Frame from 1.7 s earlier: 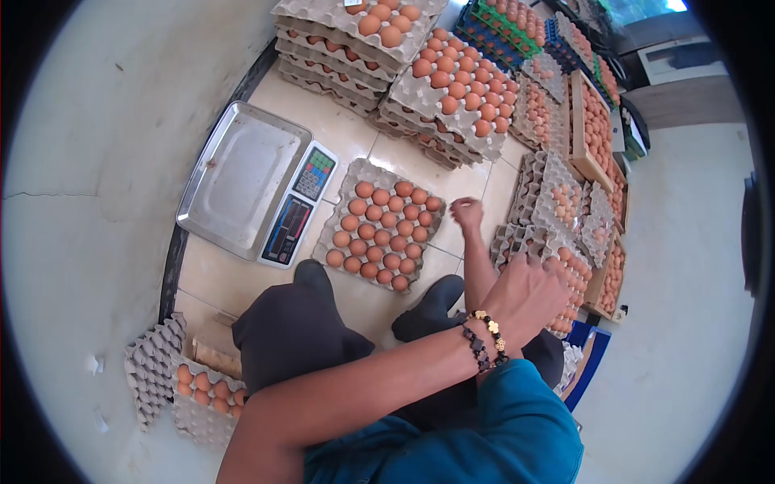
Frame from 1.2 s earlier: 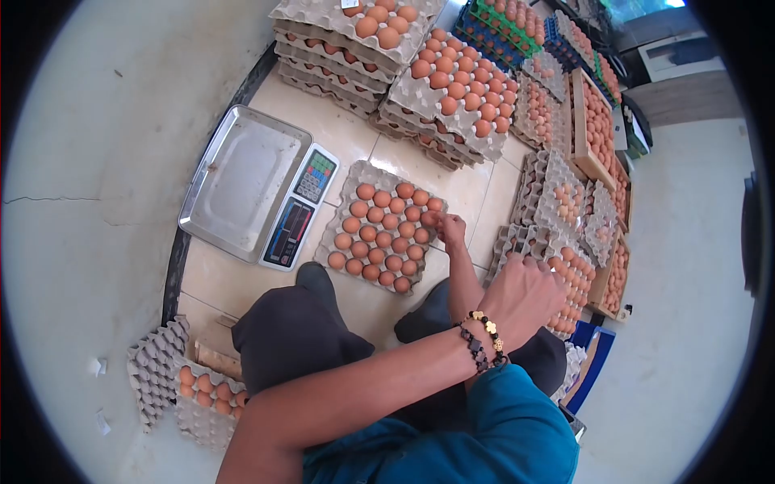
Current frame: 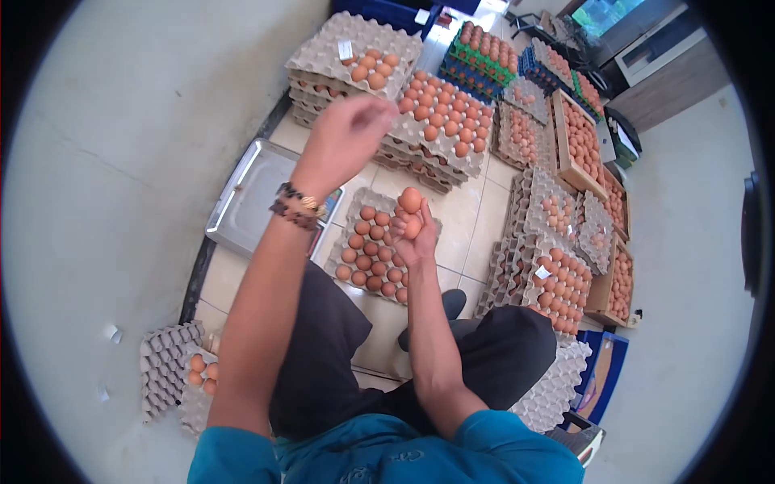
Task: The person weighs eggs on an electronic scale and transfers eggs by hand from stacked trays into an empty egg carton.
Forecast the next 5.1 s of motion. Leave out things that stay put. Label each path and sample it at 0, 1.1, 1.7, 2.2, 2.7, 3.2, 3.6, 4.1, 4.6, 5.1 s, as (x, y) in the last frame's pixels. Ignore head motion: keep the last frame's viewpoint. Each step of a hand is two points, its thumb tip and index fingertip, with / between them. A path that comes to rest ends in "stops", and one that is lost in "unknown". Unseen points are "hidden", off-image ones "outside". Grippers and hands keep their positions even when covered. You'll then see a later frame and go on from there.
brown egg: (411, 200) (188, 419) (188, 401) (191, 397) stops
brown egg: (412, 226) (217, 402) (229, 418) (219, 410) (209, 402) stops
brown egg: (461, 149) (461, 149) (461, 149) (461, 149) (461, 149) (461, 149) (463, 149) (456, 158) (448, 169) (438, 184)
brown egg: (480, 145) (480, 145) (480, 145) (480, 145) (480, 145) (480, 145) (480, 145) (480, 145) (484, 140) (437, 162)
left hand: (391, 125)/(397, 112) (181, 422)/(177, 407) (196, 404)/(181, 399) (194, 401)/(188, 395) (188, 393)/(177, 383) (194, 346)/(178, 332) (387, 172)/(377, 123) (473, 255)/(477, 222) (477, 249)/(479, 217) (500, 256)/(496, 241)
right hand: (428, 198)/(408, 203) (213, 415)/(206, 400) (233, 428)/(218, 419) (208, 410)/(203, 408) (223, 292)/(224, 290) (463, 149)/(478, 148) (464, 143)/(472, 150) (483, 146)/(488, 152) (487, 137)/(486, 147) (445, 170)/(430, 156)

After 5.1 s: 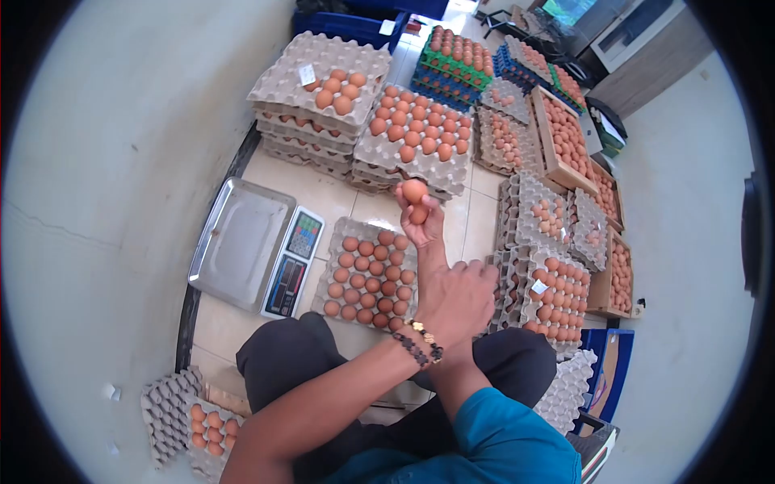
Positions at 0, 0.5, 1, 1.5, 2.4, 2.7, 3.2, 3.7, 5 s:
brown egg: (418, 214) (327, 251) hidden hidden hidden (298, 236) (407, 260) stops
brown egg: (414, 190) (304, 236) (234, 250) (256, 211) (256, 211) (256, 211) (256, 211) (255, 201) (414, 245)
left hand: (489, 295)/(485, 279) (490, 298)/(487, 283) (490, 263)/(488, 255) (499, 273)/(496, 263) (494, 267)/(490, 253) (491, 273)/(487, 262) (501, 284)/(496, 273) (505, 270)/(502, 261) (498, 281)/(494, 271)
right hand: (424, 197)/(407, 182) (318, 235)/(310, 223) (252, 258)/(244, 248) (305, 215)/(304, 209) (246, 264)/(245, 249) (299, 236)/(296, 230) (403, 260)/(412, 254) (279, 212)/(275, 190) (415, 244)/(421, 241)

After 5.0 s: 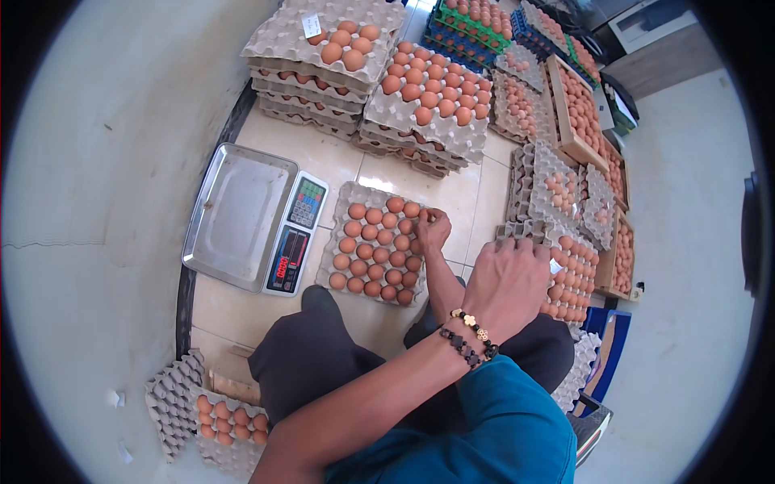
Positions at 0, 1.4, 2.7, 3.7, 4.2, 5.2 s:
brown egg: (424, 115) hidden hidden (243, 229) (337, 203) (377, 199)
brown egg: (429, 99) (428, 98) (242, 230) (269, 170) stops
left hand: (534, 275)/(531, 264) (539, 251)/(529, 239) (535, 250)/(533, 241) (535, 249)/(532, 238) (535, 258)/(534, 249) (551, 246)/(550, 226)
right hand: (427, 213)/(433, 210) (433, 103)/(435, 94) (248, 238)/(249, 223) (246, 231)/(237, 213) (329, 205)/(341, 193) (407, 98)/(416, 87)

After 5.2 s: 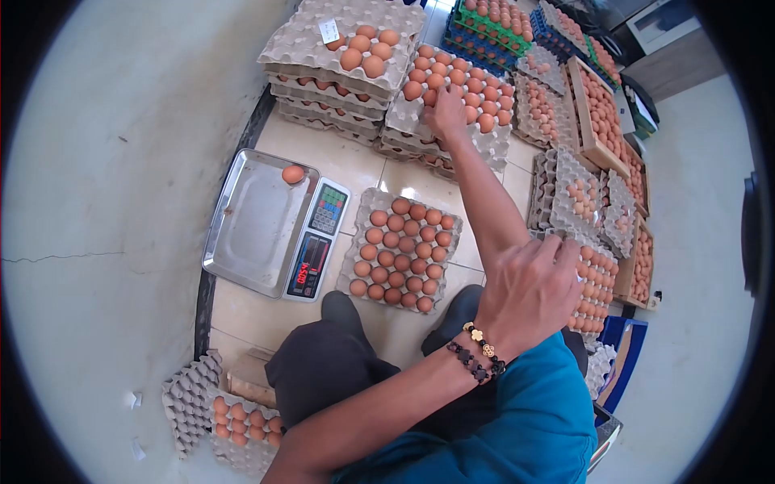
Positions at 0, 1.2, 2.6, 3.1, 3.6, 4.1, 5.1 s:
brown egg: (293, 174) (293, 174) (293, 174) (286, 179) (386, 201) stops
brown egg: (431, 97) (378, 197) (270, 238) stops
empty pale cardboard egg tray: (598, 365) (598, 365) (598, 365) (598, 365) (598, 365) (598, 365) (570, 395)
left hand: (572, 270)/(572, 249) (574, 276)/(568, 261) (563, 274)/(560, 262) (562, 261)/(555, 249) (571, 272)/(565, 258) (545, 308)/(544, 295) (481, 312)/(481, 291)
right hand: (429, 105)/(438, 93) (383, 175)/(375, 181) (272, 248)/(264, 233) (289, 184)/(285, 173) (381, 201)/(390, 193) (395, 239)/(398, 238) (556, 417)/(586, 401)

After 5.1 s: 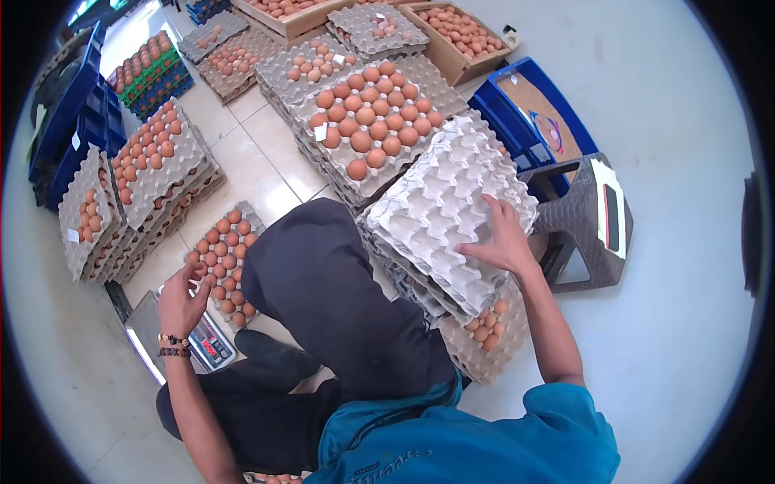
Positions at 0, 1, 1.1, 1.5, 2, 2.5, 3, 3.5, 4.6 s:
empty pale cardboard egg tray: (451, 212) (101, 230) (115, 251) (214, 277) (224, 274) stops
left hand: (208, 280)/(200, 267) (73, 323)/(72, 318) (68, 332)/(68, 329) (67, 342)/(67, 336) (63, 322)/(63, 314) (86, 291)/(83, 284) (104, 289)/(101, 279) (109, 290)/(108, 283) (119, 297)/(112, 291)
right hand: (463, 248)/(487, 194) (141, 183)/(100, 137) (144, 231)/(110, 206) (211, 287)/(232, 260) (216, 285)/(235, 263) (216, 288)/(226, 259) (579, 240)/(584, 231) (603, 205)/(611, 212) (606, 206)/(613, 201)

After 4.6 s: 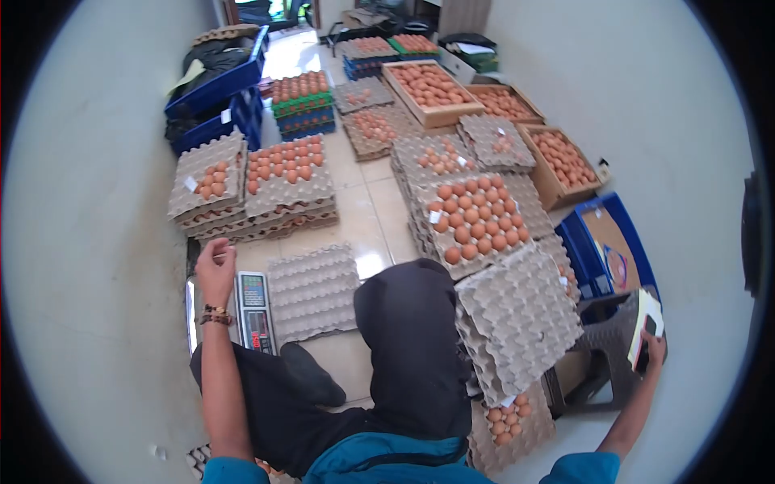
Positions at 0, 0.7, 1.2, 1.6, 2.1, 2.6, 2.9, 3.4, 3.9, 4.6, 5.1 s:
brown egg: (224, 319) (224, 319) (224, 319) (224, 319) (224, 319) (224, 319) (224, 319) (224, 319) (223, 318) (227, 261) (354, 258)
left hand: (229, 248)/(225, 241) (210, 249)/(208, 244) (212, 269)/(209, 270) (213, 271)/(212, 272) (198, 275)/(199, 273) unknown

